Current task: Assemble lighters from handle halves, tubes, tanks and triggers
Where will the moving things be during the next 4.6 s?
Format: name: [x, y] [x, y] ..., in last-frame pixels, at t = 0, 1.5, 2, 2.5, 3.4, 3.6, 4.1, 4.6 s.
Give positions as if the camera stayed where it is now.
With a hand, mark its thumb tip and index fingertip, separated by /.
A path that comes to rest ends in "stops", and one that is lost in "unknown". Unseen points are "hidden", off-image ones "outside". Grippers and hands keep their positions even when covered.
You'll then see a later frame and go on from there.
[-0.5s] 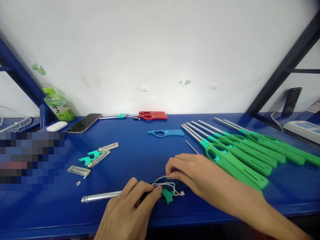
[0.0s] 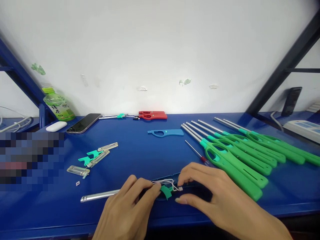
metal lighter tube with white wires and green trigger: [124, 193] [127, 188] [127, 187] [128, 181] [128, 180] [128, 180] [129, 181] [129, 183]
left hand: [144, 196]/[160, 184] [145, 182]/[160, 183] [151, 180]/[160, 183] [148, 183]/[160, 181] [160, 189]/[163, 181] [159, 189]/[162, 179] [143, 185]/[153, 175] [138, 185]/[148, 187]
right hand: [176, 193]/[179, 189] [180, 176]/[174, 185] [188, 168]/[174, 177] [177, 172]/[173, 173] [179, 191]/[175, 193] [179, 195]/[174, 194] [183, 192]/[177, 191] [184, 192]/[178, 191]

